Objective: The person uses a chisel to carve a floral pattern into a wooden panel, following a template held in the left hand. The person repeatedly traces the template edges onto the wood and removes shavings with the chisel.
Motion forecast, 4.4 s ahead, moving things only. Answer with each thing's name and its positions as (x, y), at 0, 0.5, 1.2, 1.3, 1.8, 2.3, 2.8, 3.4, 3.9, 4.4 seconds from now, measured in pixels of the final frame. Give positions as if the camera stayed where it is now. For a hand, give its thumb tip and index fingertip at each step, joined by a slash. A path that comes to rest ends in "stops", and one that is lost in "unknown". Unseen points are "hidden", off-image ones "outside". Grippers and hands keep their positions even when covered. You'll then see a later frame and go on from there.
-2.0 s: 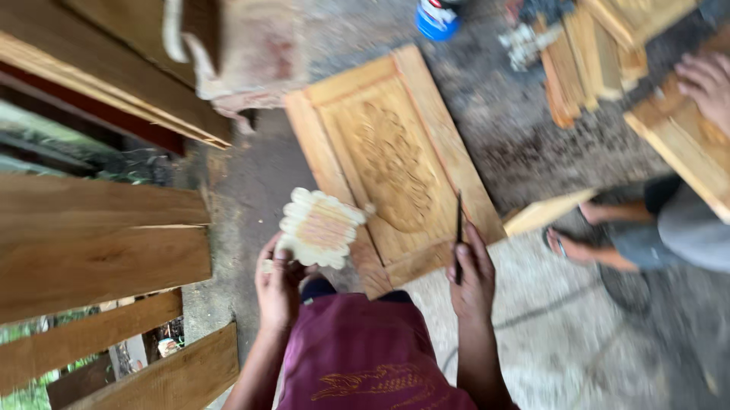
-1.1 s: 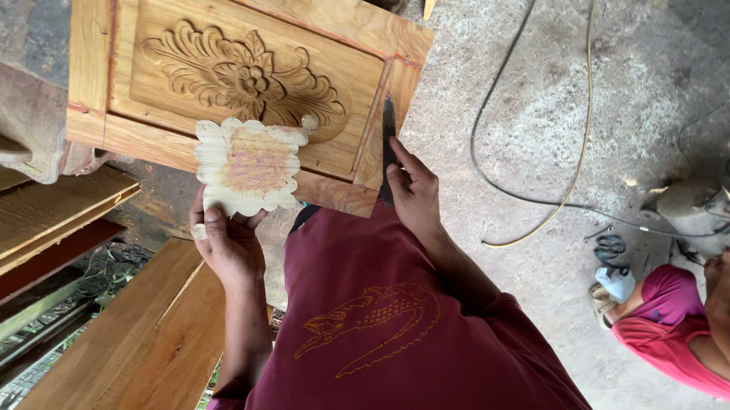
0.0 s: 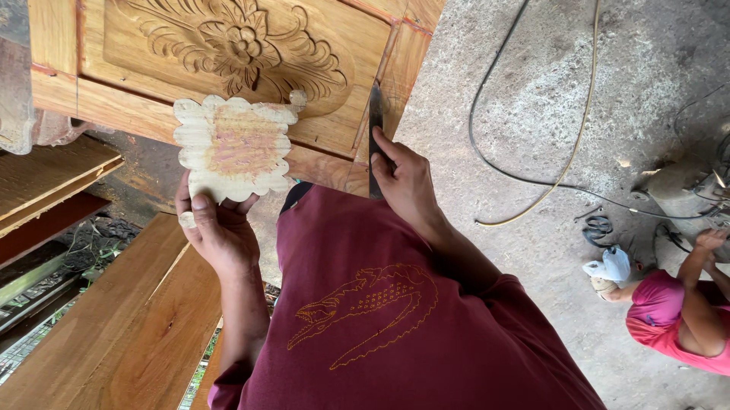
scalloped wooden palette with pink putty: (234, 148) (246, 139) (211, 138) (201, 144) (244, 141) (238, 120) (295, 93) (314, 98) (311, 96) (308, 94)
dark pointed steel knife: (375, 134) (386, 105) (360, 128) (368, 125) (388, 124) (415, 119) (426, 124) (426, 120) (421, 132) (432, 128)
left hand: (194, 200)/(189, 171) (206, 189)/(200, 163) (185, 202)/(171, 174) (175, 205)/(164, 178) (207, 190)/(200, 162) (200, 168)/(188, 139) (249, 132)/(240, 103) (270, 126)/(257, 95) stops
right hand: (372, 154)/(374, 124) (387, 142)/(406, 101) (378, 139)/(370, 118) (389, 138)/(387, 113) (389, 147)/(387, 127) (416, 147)/(424, 112) (428, 155)/(436, 119) (426, 152)/(436, 119) (420, 166)/(428, 131) (430, 154)/(435, 134)

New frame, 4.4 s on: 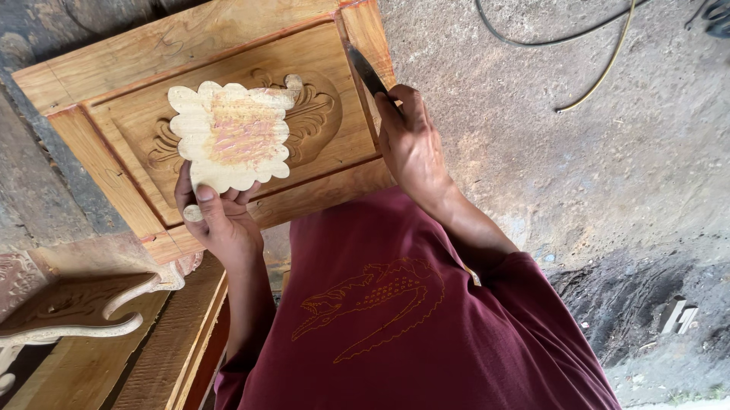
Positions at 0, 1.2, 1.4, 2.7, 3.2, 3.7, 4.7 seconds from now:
scalloped wooden palette with pink putty: (230, 136) (232, 133) (230, 133) (241, 132) (239, 128) (225, 122) (175, 254)
dark pointed steel knife: (375, 87) (369, 79) (375, 100) (374, 109) (399, 137) (327, 131) (251, 15)
left hand: (203, 191)/(185, 162) (204, 189)/(187, 164) (204, 188)/(186, 162) (209, 182)/(199, 157) (205, 182)/(194, 154) (191, 190)/(184, 158) (178, 314)/(179, 289)
right hand: (391, 115)/(381, 92) (390, 106)/(376, 90) (396, 126)/(383, 112) (394, 132)/(382, 118) (414, 149)/(398, 141) (352, 136)/(343, 127) outside

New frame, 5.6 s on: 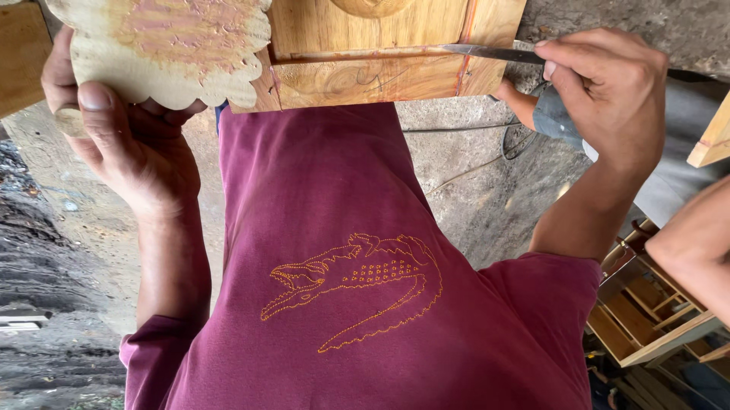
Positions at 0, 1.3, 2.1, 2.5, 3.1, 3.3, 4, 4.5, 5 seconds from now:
scalloped wooden palette with pink putty: (173, 28) (182, 44) (200, 53) (199, 55) (192, 54) (190, 55) (190, 57) (234, 45) (237, 41)
dark pointed steel knife: (508, 55) (485, 56) (452, 70) (433, 83) (425, 76) (426, 72) (427, 70) (354, 86) (364, 78)
left hand: (83, 104)/(81, 50) (108, 116)/(97, 64) (125, 108)/(123, 66) (126, 107)/(128, 70) (122, 111)/(128, 75) (121, 108)/(125, 74) (120, 111)/(128, 78) (166, 107)/(160, 56) (167, 110)/(159, 54)
right hand: (566, 69)/(549, 51) (529, 61)/(518, 48) (483, 88)/(479, 77) (459, 100)/(456, 77) (448, 99)/(448, 68) (448, 93)/(452, 66) (455, 81)/(454, 61) (395, 104)/(388, 88) (400, 99)/(392, 79)

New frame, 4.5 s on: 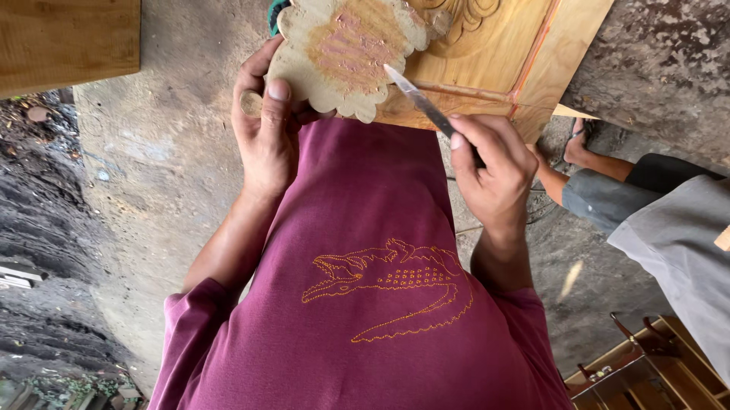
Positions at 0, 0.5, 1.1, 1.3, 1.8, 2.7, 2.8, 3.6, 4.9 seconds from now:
scalloped wooden palette with pink putty: (346, 51) (350, 48) (357, 56) (356, 55) (288, 42) (192, 54) (227, 59) (271, 23) (251, 29)
dark pointed steel knife: (430, 110) (440, 107) (423, 103) (414, 102) (407, 109) (340, 78) (307, 114) (508, 131) (434, 107)
left hand: (277, 86)/(278, 44) (279, 88)/(280, 42) (283, 94)/(287, 48) (282, 92)/(287, 46) (217, 84)/(219, 45) (144, 109)/(149, 78) (168, 107)/(167, 78) (190, 57)/(201, 24) (171, 60)/(180, 27)
right hand: (459, 135)/(461, 120) (465, 132)/(466, 113) (452, 126)/(453, 109) (444, 126)/(444, 108) (435, 131)/(432, 115) (360, 94)/(357, 82) (338, 119)/(330, 106) (527, 157)/(532, 144) (466, 132)/(463, 119)

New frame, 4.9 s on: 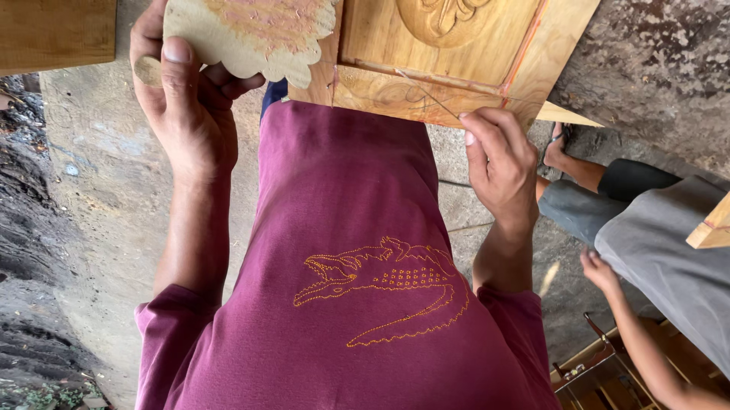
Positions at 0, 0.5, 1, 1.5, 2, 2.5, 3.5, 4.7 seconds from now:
scalloped wooden palette with pink putty: (253, 17) (209, 24) (228, 9) (240, 8) (230, 11) (216, 0) outside (269, 1)
dark pointed steel knife: (439, 102) (449, 96) (419, 133) (344, 149) (342, 132) (363, 128) (369, 122) (363, 59)
left hand: (167, 48)/(176, 12) (121, 65)/(126, 24) (136, 14)/outside outside (134, 3)/(150, 7) outside outside (194, 31)/outside
right hand: (471, 129)/(468, 116) (467, 118)/(470, 103) (423, 148)/(427, 134) (355, 161)/(349, 141) (346, 153)/(337, 134) (367, 146)/(359, 128) (384, 144)/(374, 126) (375, 90)/(374, 66)

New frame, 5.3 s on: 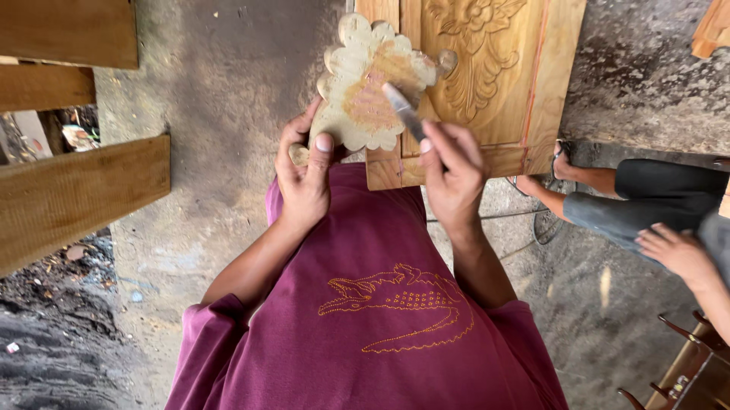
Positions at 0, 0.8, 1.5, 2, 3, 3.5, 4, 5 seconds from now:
scalloped wooden palette with pink putty: (372, 89) (367, 102) (344, 90) (338, 103) (320, 151) (328, 156) (285, 123) (250, 90)
dark pointed steel knife: (411, 121) (389, 124) (417, 122) (454, 138) (491, 166) (501, 190) (479, 192) (395, 103)
left hand: (322, 139)/(319, 107) (320, 143)/(318, 113) (295, 147)/(287, 113) (265, 132)/(279, 108) (261, 103)/(295, 113) (278, 104)/(306, 114) (221, 72)/(253, 81) (185, 90)/(212, 89)
right hand: (426, 140)/(426, 119) (404, 140)/(400, 114) (434, 141)/(436, 119) (464, 157)/(471, 145) (500, 178)/(507, 170) (508, 197)/(517, 189) (478, 189)/(486, 171) (397, 111)/(403, 83)

